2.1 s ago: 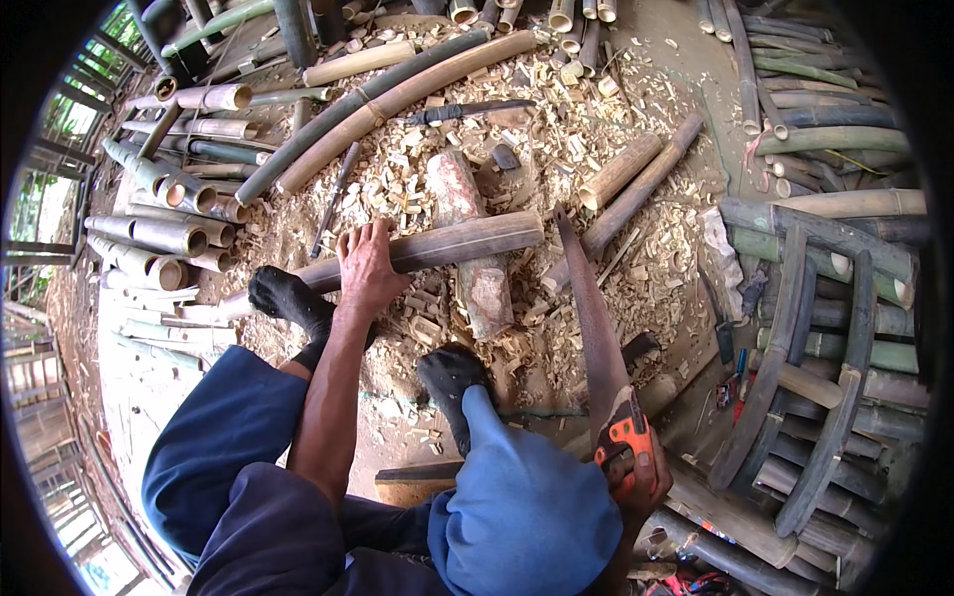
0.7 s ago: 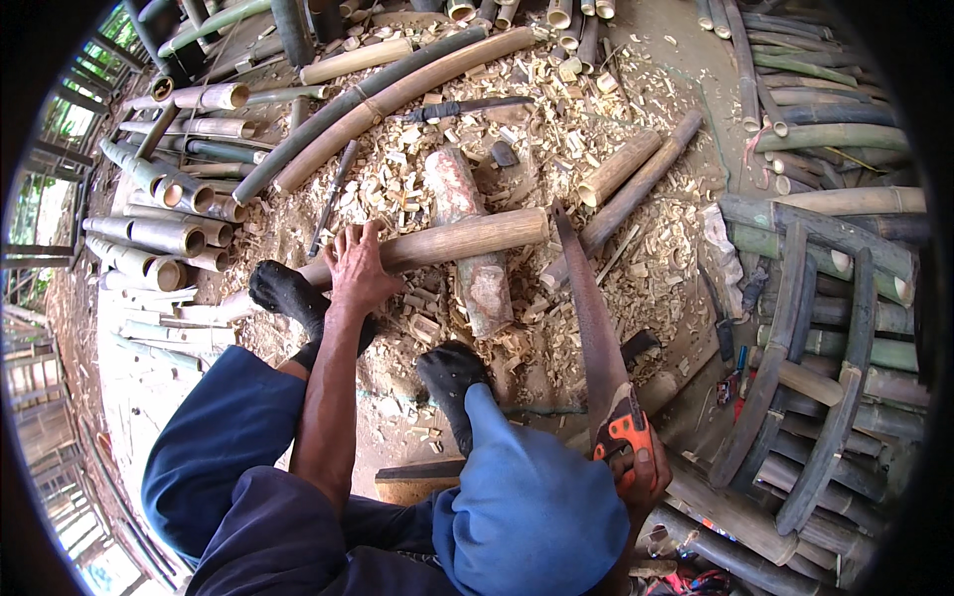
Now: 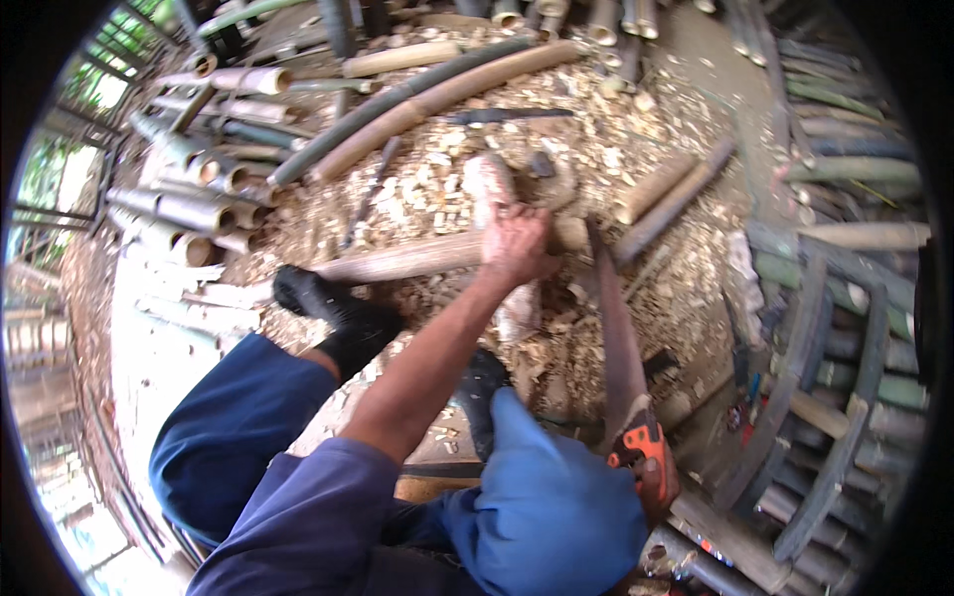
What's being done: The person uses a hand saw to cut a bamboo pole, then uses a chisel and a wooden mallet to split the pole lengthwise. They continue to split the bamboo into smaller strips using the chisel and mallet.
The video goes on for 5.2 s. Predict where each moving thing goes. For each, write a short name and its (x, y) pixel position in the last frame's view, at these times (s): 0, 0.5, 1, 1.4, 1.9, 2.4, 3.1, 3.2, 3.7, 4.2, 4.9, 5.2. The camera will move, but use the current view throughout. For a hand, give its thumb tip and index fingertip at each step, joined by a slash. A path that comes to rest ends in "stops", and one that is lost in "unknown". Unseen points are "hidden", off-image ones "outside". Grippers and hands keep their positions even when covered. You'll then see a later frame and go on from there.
hand saw with orange handle: (623, 362) (624, 353) (606, 344) (593, 341) (588, 333) (582, 293) (595, 329) (576, 309) (583, 285) (581, 282) (682, 329) (685, 333)
tan bamboo pole: (425, 258) (413, 262) (423, 260) (417, 261) (422, 262) (414, 261) (425, 253) (405, 258) (418, 257) (415, 257) (416, 250) (409, 246)
left hand: (560, 260)/(543, 215) (559, 266)/(542, 225) (566, 220)/(538, 211) (562, 218)/(531, 217) (557, 255)/(541, 231) (532, 248)/(529, 229) (547, 259)/(544, 229) (524, 251)/(523, 222) (539, 255)/(536, 223) (537, 249)/(537, 220) (394, 236)/(395, 256) (375, 229)/(379, 242)
right hand: (655, 461)/(656, 438) (659, 457)/(655, 432) (624, 463)/(635, 427) (613, 448)/(622, 417) (595, 422)/(598, 401) (596, 382)/(605, 354) (598, 387)/(600, 379) (586, 366)/(586, 359) (595, 367)/(606, 341) (594, 360)/(610, 330) (715, 476)/(682, 492) (718, 482)/(683, 495)

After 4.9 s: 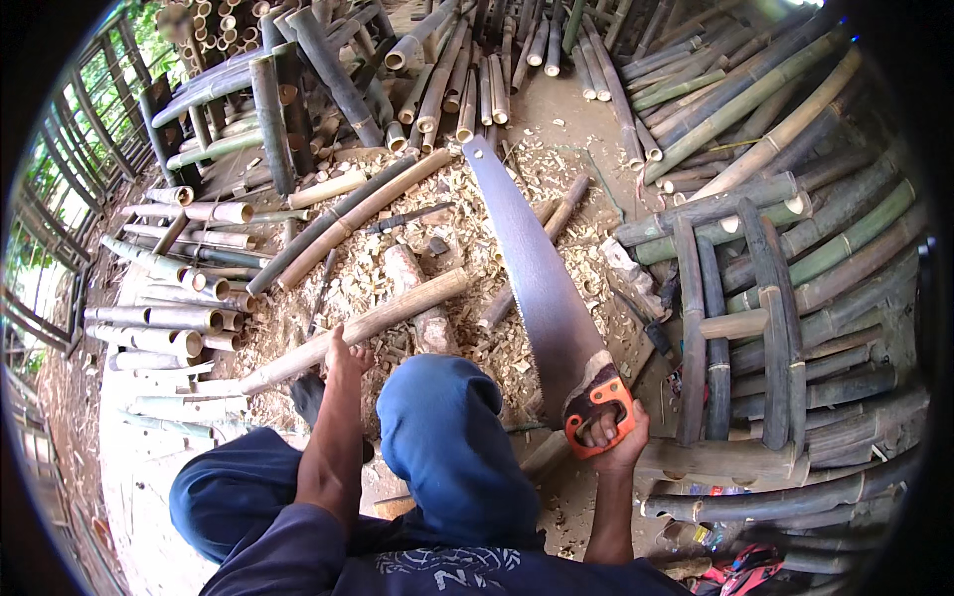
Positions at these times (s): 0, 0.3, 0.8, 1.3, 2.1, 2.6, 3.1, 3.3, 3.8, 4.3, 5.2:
hand saw with orange handle: (549, 302) (552, 304) (580, 318) (581, 345) (505, 317) (484, 318) (459, 276) (468, 310) (487, 333) (459, 284) (465, 287)
tan bamboo pole: (358, 331) (352, 328) (256, 221) (341, 336) (363, 323) (355, 331) (354, 331) (352, 333) (356, 331) stops
left hand: (339, 324)/(344, 344) (324, 321)/(329, 334) (284, 232)/(259, 202) (358, 344)/(352, 320) (415, 232)/(419, 245) (452, 277)/(440, 276) (455, 282)/(440, 286) (451, 309)/(437, 283) stops
right hand: (643, 399)/(618, 422) (647, 401)/(619, 423) (607, 400)/(613, 365) (622, 418)/(631, 392) (557, 394)/(558, 367) (529, 383)/(532, 362) (485, 309)/(490, 291) (500, 372)/(501, 348) (523, 380)/(517, 371) (473, 324)/(482, 299) (493, 334)/(496, 321)

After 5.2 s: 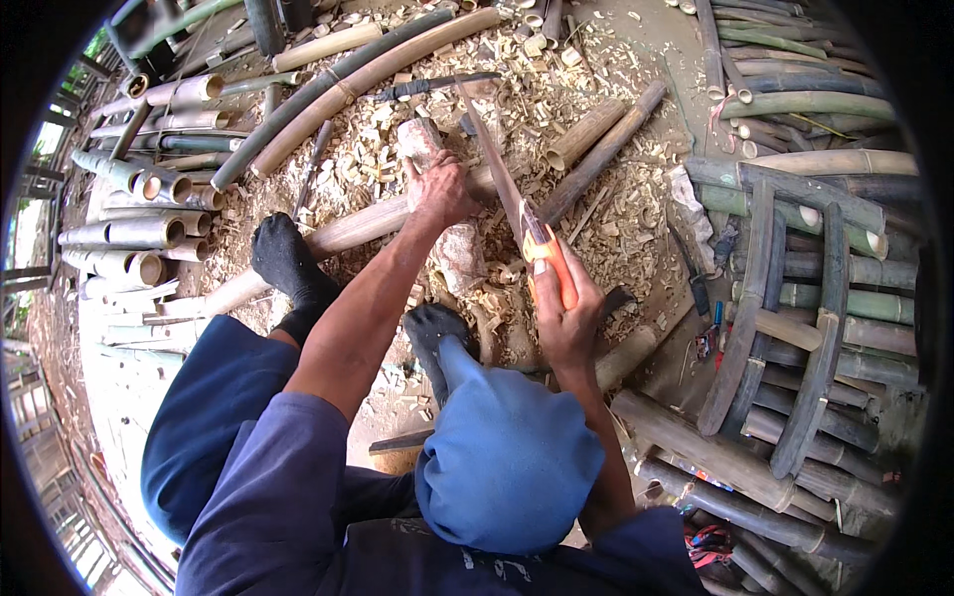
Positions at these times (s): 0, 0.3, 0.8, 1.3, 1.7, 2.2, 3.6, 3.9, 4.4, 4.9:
hand saw with orange handle: (513, 201) (522, 253) (666, 261) (566, 180) (531, 168) (531, 168) (539, 167) (596, 172) (602, 163) (610, 166)
tan bamboo pole: (355, 229) (354, 228) (345, 234) (345, 234) (382, 161) (605, 127) (658, 149) stops
tan bamboo pole with a node ring: (364, 79) (364, 79) (364, 79) (364, 79) (364, 79) (364, 79) (398, 123) (395, 229) (362, 221) (363, 235)
left hand: (475, 211)/(461, 176) (471, 213)/(459, 175) (468, 189)/(447, 150) (254, 280)/(249, 223) (261, 270)/(256, 242) (402, 201)/(402, 145) (300, 271)/(287, 246) (266, 319)/(262, 287) (362, 235)/(358, 184) (498, 207)/(473, 180)
right hand: (545, 280)/(548, 257) (543, 322)/(545, 295) (645, 377)/(666, 331) (560, 265)/(580, 221) (506, 285)/(520, 235) (540, 203)/(550, 193) (564, 259)/(570, 255) (611, 250)/(605, 244) (628, 235)/(623, 226) (642, 260)/(637, 262)

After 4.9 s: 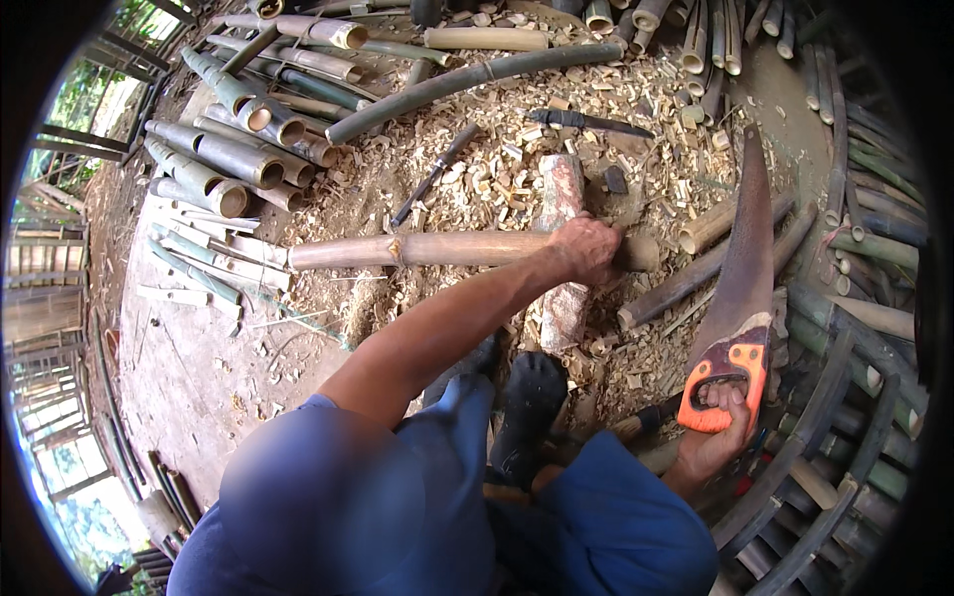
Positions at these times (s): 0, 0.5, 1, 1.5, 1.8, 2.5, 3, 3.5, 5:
hand saw with orange handle: (742, 291) (734, 343) (685, 349) (689, 368) (673, 351) (645, 355) (639, 338) (633, 338) (648, 331)
tan bamboo pole with a node ring: (474, 249) (518, 255) (469, 249) (480, 249) (475, 248) (476, 250) (480, 247) (473, 247) (484, 246)
left hand: (620, 278)/(604, 240) (613, 280)/(609, 229) (598, 265)/(594, 235) (610, 268)/(597, 238) (625, 240)/(603, 226) (627, 239)/(594, 231) (624, 247)/(596, 237) (583, 252)/(588, 229) (592, 250)/(593, 235)
right hand: (736, 393)/(730, 392) (709, 479)/(708, 467) (665, 499)/(667, 486) (657, 497)/(655, 491) (652, 474)/(647, 475) (643, 461)/(667, 430) (633, 433)/(646, 407) (620, 406)/(625, 392) (654, 422)/(664, 394)

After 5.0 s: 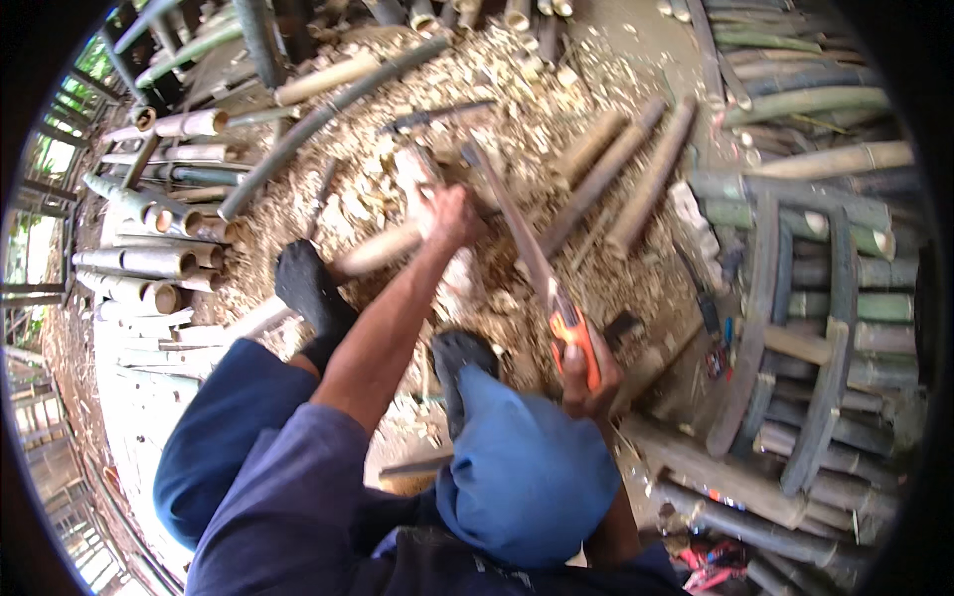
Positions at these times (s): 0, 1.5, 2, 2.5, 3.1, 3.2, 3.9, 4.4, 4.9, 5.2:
hand saw with orange handle: (537, 268) (503, 222) (508, 233) (556, 235) (685, 404) (683, 380) (706, 348) (694, 349) stops
tan bamboo pole with a node ring: (370, 255) (355, 259) (357, 257) (376, 251) (356, 469) (356, 469) (340, 262) hidden (333, 237) (348, 263)
left hand: (474, 222)/(471, 209) (468, 227)/(463, 210) (474, 226)/(467, 204) (481, 226)/(471, 207) (242, 119)/(239, 93) (232, 99)/(227, 73) (334, 244)/(346, 254) (128, 153)/(127, 140) (364, 241)/(353, 204) (369, 277)/(361, 238)
right hand: (574, 347)/(577, 319) (543, 296)/(547, 270) (552, 311)/(556, 284) (607, 317)/(609, 281) (688, 446)/(694, 431) (702, 419)/(701, 407) (749, 363)/(740, 380) (731, 377)/(719, 387) (735, 379)/(726, 375) (734, 379)/(726, 372)

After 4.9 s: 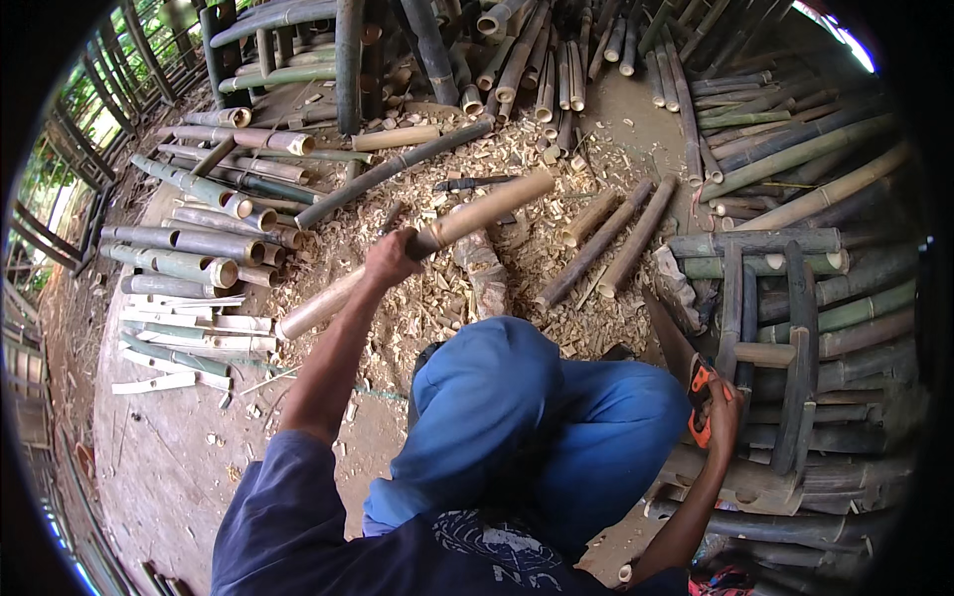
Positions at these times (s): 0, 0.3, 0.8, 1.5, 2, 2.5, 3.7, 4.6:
hand saw with orange handle: (680, 358) (677, 359) (692, 362) (578, 300) (552, 291) (544, 282) (547, 310) (553, 329)
tan bamboo pole with a node ring: (414, 249) (406, 284) (428, 278) (413, 280) (416, 279) (420, 278) (406, 283) (404, 282)
left hand: (422, 269)/(416, 239) (413, 306)/(410, 274) (546, 210)/(533, 191) (501, 264)/(500, 251) (519, 250)/(501, 250) (520, 249)/(501, 254) (505, 275)/(501, 263) (499, 280)/(495, 262)
right hand: (714, 375)/(706, 377) (713, 376)/(706, 376) (724, 393)/(716, 392) (629, 374)/(636, 353) (586, 360)/(591, 342) (567, 336)/(565, 325) (567, 356)/(568, 349) (581, 372)/(580, 358)

